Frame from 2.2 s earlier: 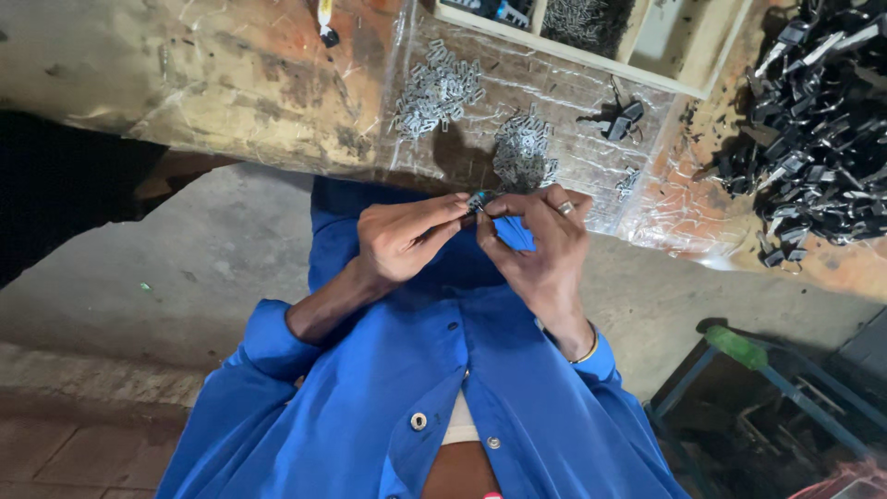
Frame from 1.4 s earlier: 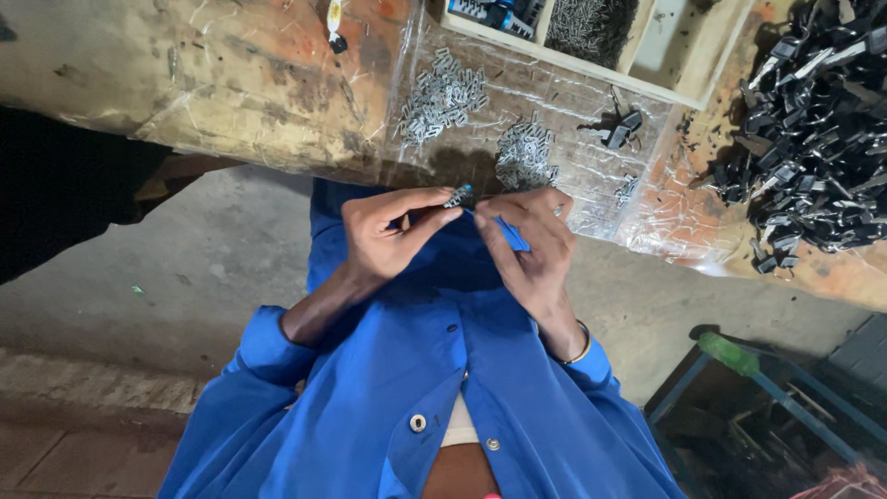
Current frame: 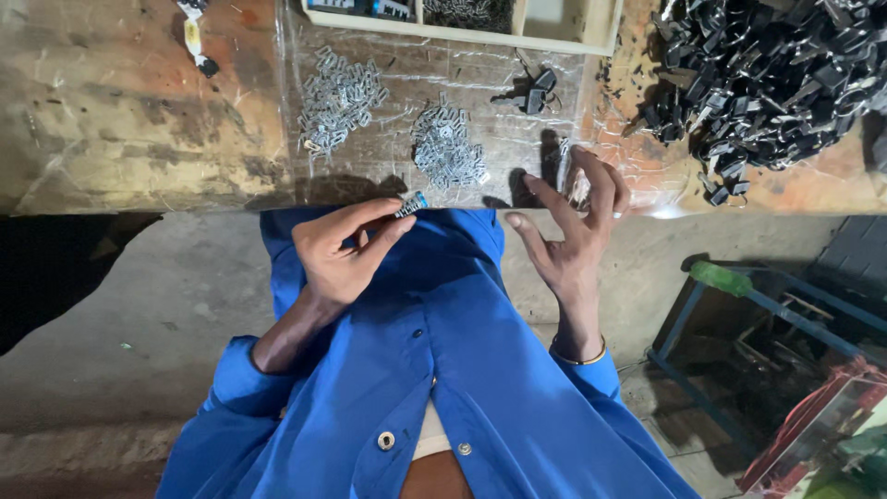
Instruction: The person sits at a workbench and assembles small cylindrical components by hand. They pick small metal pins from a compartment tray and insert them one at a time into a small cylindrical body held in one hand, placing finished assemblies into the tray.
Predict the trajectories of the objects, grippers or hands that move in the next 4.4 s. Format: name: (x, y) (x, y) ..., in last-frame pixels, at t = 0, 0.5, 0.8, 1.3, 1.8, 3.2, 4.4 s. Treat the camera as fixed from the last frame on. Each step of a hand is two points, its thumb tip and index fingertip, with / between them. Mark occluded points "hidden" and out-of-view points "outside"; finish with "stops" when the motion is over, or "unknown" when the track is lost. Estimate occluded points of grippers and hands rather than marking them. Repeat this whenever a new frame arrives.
left hand: (405, 222)/(392, 203) (400, 215)/(387, 193) (405, 215)/(392, 196) (407, 217)/(396, 197) (416, 233)/(410, 218) (393, 225)/(384, 209) (392, 229)/(390, 219)
right hand: (508, 211)/(538, 174) (502, 221)/(546, 174) (501, 223)/(501, 219) (427, 212)/(446, 192) (434, 228)/(432, 211) (416, 221)/(420, 204) (410, 228)/(422, 201)

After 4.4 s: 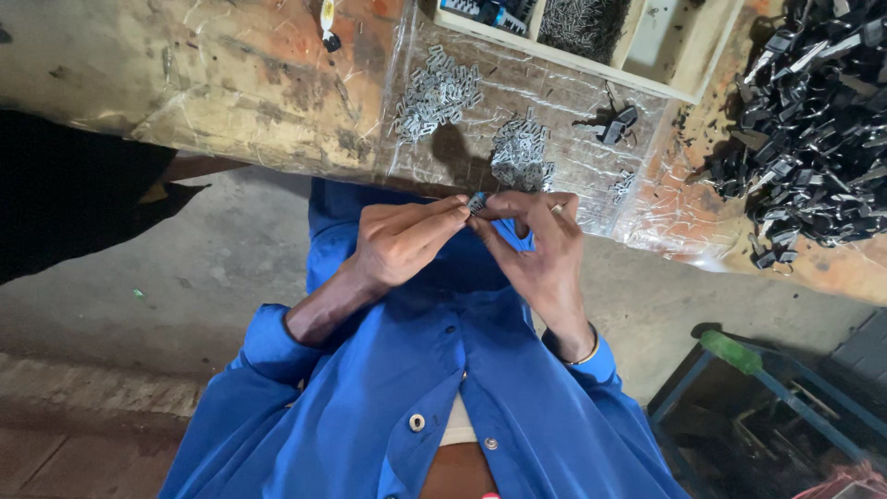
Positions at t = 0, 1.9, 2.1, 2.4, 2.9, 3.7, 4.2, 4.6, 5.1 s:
bunch of black-headed keys: (615, 123) hidden outside hidden hidden hidden hidden hidden hidden
bunch of black-headed keys: hidden hidden hidden hidden hidden (637, 121) (618, 123) stops
left hand: (457, 223)/(461, 213) (494, 213)/(487, 179) (497, 210)/(491, 172) (508, 218)/(514, 170) (527, 64)/(532, 21) outside outside outside outside

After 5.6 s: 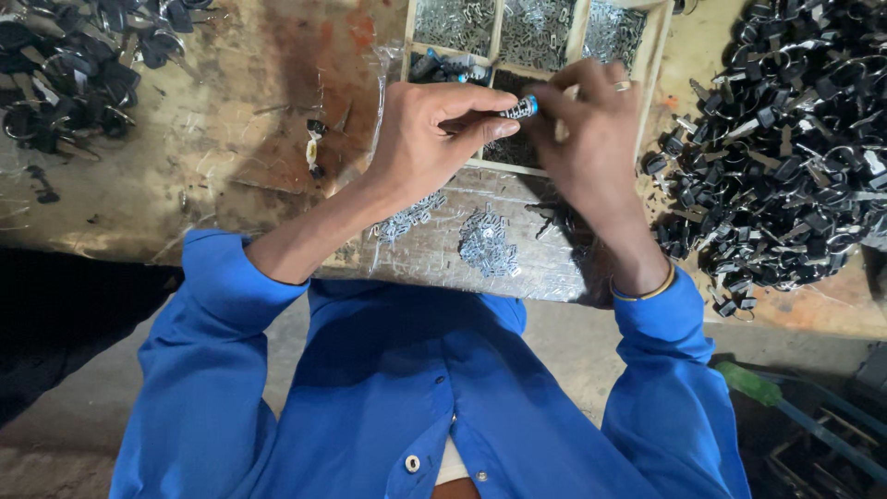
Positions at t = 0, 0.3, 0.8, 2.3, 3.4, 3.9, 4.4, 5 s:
right hand: (531, 115)/(539, 99) (544, 96)/(553, 90) (528, 112)/(529, 100) (517, 123)/(515, 110) (536, 113)/(539, 100) (528, 120)/(528, 106) (546, 116)/(552, 102) (532, 123)/(527, 109)

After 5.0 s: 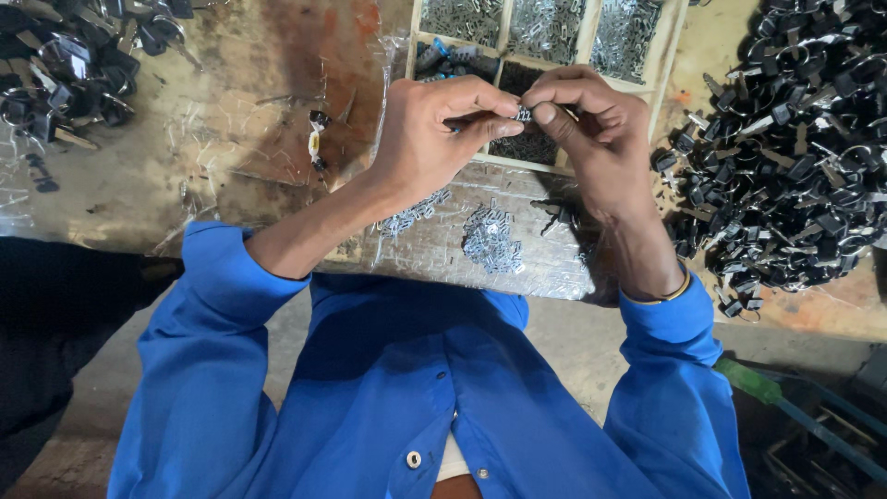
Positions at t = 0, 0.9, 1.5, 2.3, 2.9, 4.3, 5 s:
small lock cylinder with blue end: (523, 114) (528, 105) (524, 106) (526, 109) (525, 151) (455, 297) (458, 296)
left hand: (511, 120)/(511, 106) (509, 118)/(505, 104) (511, 117)/(505, 103) (513, 121)/(509, 107) (512, 161)/(508, 146) (448, 311)/(442, 292) (452, 310)/(446, 294)
right hand: (537, 116)/(531, 101) (553, 89)/(566, 92) (544, 101)/(545, 90) (563, 126)/(561, 99) (570, 269)/(604, 268) (535, 300)/(553, 284) (484, 314)/(490, 304)

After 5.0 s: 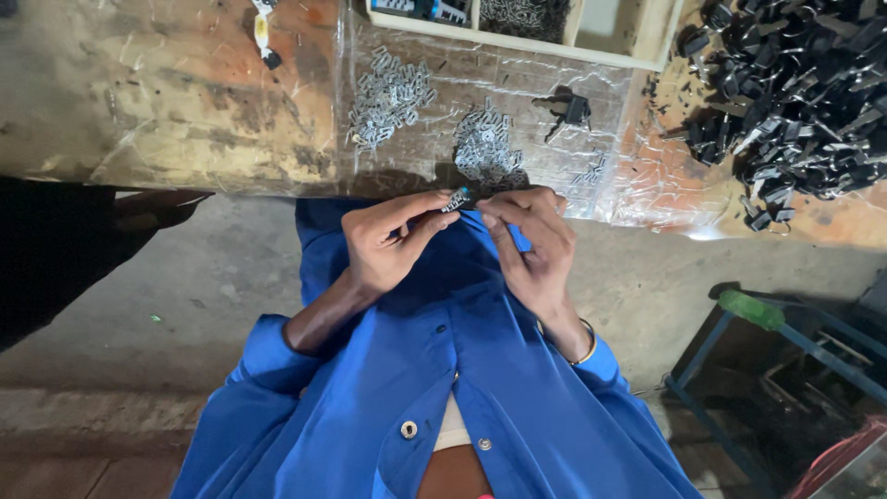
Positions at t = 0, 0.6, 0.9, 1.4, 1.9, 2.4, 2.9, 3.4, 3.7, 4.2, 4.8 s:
small lock cylinder with blue end: (455, 200) (454, 206) (444, 200) (444, 197) (437, 199) (363, 186) (390, 193) (442, 199) (444, 200) (448, 211) (452, 207)
left hand: (448, 217)/(440, 197) (444, 221)/(439, 203) (435, 217)/(430, 200) (439, 215)/(429, 198) (430, 215)/(421, 199) (360, 205)/(348, 190) (383, 213)/(374, 197) (428, 216)/(426, 195) (428, 221)/(430, 205) (438, 225)/(432, 205) (440, 222)/(436, 206)
right hand: (485, 218)/(491, 205) (491, 218)/(505, 194) (495, 219)/(509, 202) (475, 208)/(480, 203) (445, 211)/(449, 193) (393, 198)/(402, 142) (435, 215)/(435, 206) (456, 212)/(471, 184) (453, 224)/(463, 206) (544, 220)/(557, 205) (546, 224)/(565, 213)

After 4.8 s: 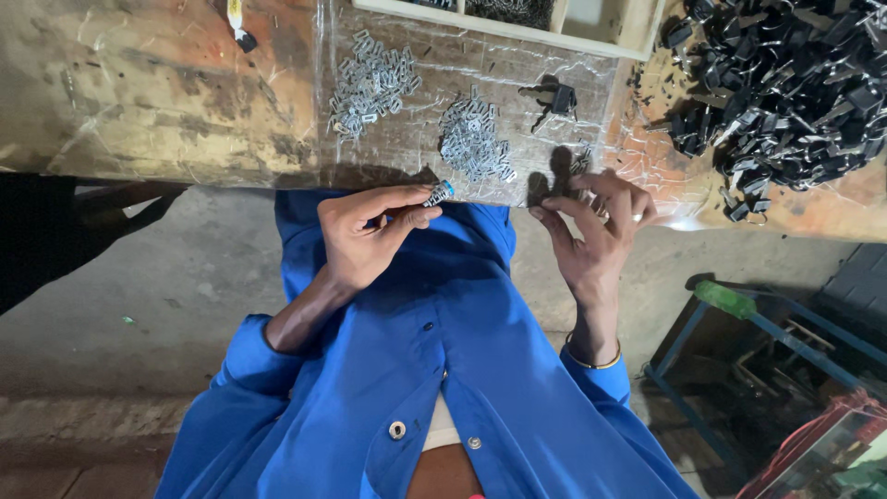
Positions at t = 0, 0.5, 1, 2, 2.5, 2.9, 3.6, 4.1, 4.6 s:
small lock cylinder with blue end: (438, 194) (439, 192) (441, 195) (431, 191) (436, 190) (360, 182) (362, 176) (400, 178) (421, 195)
left hand: (426, 209)/(422, 193) (425, 209)/(423, 193) (429, 210)/(425, 190) (425, 209)/(417, 189) (420, 209)/(420, 191) (357, 200)/(340, 186) (359, 197)/(345, 179) (398, 199)/(383, 177) (411, 216)/(408, 202)
right hand: (532, 211)/(551, 200) (521, 214)/(541, 210) (448, 208)/(461, 198) (468, 216)/(463, 204) (443, 211)/(456, 196) (393, 195)/(387, 158) (400, 163)/(400, 150) (423, 195)/(435, 167) (422, 215)/(436, 176)

